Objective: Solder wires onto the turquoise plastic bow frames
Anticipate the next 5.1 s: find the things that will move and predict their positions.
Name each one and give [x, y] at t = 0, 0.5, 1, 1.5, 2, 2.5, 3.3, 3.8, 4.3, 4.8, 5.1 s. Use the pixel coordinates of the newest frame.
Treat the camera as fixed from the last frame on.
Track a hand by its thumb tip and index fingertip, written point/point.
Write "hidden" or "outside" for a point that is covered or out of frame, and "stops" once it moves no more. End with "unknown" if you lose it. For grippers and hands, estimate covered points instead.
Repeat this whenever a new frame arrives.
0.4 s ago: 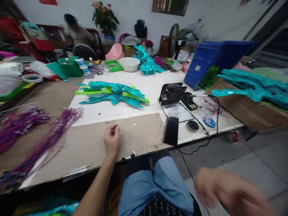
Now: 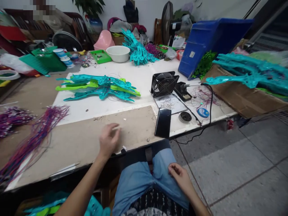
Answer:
small metal piece: [148, 140] [148, 140] [165, 154] [156, 155] [158, 151] [182, 135] [168, 151] [169, 152] [167, 150] [181, 125] [179, 121]
left hand: [122, 131]/[121, 128] [148, 140]/[149, 140] [163, 151]/[165, 154] [155, 155]/[157, 158] [125, 140]/[125, 139] [103, 135]/[101, 136] [169, 151]/[166, 144] [170, 152]/[166, 147] [168, 152]/[167, 154] [133, 137]/[132, 136] [120, 135]/[119, 135]
right hand: [168, 168]/[169, 172] [170, 166]/[170, 169] [168, 157]/[166, 153] [157, 156]/[157, 156] [159, 151]/[159, 150] [183, 135]/[182, 133] [170, 151]/[168, 151] [171, 150]/[169, 154] [169, 149]/[168, 154] [182, 126]/[180, 126] [185, 127]/[181, 125]

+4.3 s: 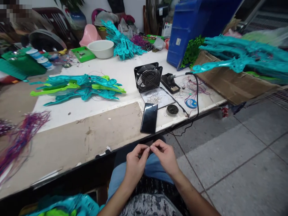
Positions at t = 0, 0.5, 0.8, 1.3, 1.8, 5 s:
small metal piece: [150, 147] [167, 120] [165, 116] stops
left hand: [150, 149]/[150, 151] [115, 137]/[115, 136] [103, 136]/[103, 136] [103, 134]/[102, 136] unknown
right hand: [151, 146]/[151, 151] [168, 120]/[166, 121] [171, 121]/[168, 119] [175, 129]/[173, 125] [203, 103]/[204, 103] [201, 105]/[205, 94]

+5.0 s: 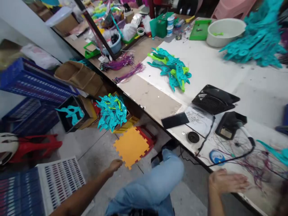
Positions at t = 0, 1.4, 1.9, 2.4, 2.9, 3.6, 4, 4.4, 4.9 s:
bunch of turquoise and green bow frames: [172, 68] [172, 68] [172, 68] [172, 68] [172, 68] [164, 70] [159, 72] [158, 69] [117, 82]
red stool with orange foam mat: [132, 146] [150, 155] [153, 150] stops
right hand: [223, 168]/[247, 174] [152, 158]/[156, 155] unknown

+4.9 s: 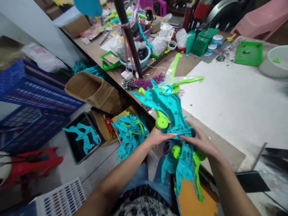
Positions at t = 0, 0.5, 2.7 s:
bunch of turquoise and green bow frames: [177, 129] [129, 137] [134, 131]
left hand: [177, 136]/[173, 123] [126, 141]/[128, 136] [133, 135]/[131, 134]
right hand: [180, 135]/[182, 119] [130, 143]/[133, 133] [152, 137]/[153, 136]

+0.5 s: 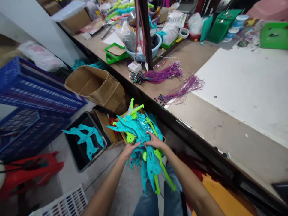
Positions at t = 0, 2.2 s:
bunch of turquoise and green bow frames: [142, 138] [145, 131]
left hand: [141, 142]/[140, 137] [143, 135]/[141, 134]
right hand: [144, 144]/[145, 132] [164, 137]/[164, 135]

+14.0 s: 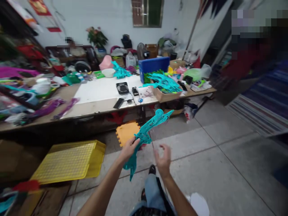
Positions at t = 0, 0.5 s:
single turquoise bow frame: [143, 136] [97, 118]
left hand: [141, 138]/[141, 142] [93, 123]/[95, 128]
right hand: [156, 149]/[159, 143] [121, 106]/[120, 110]

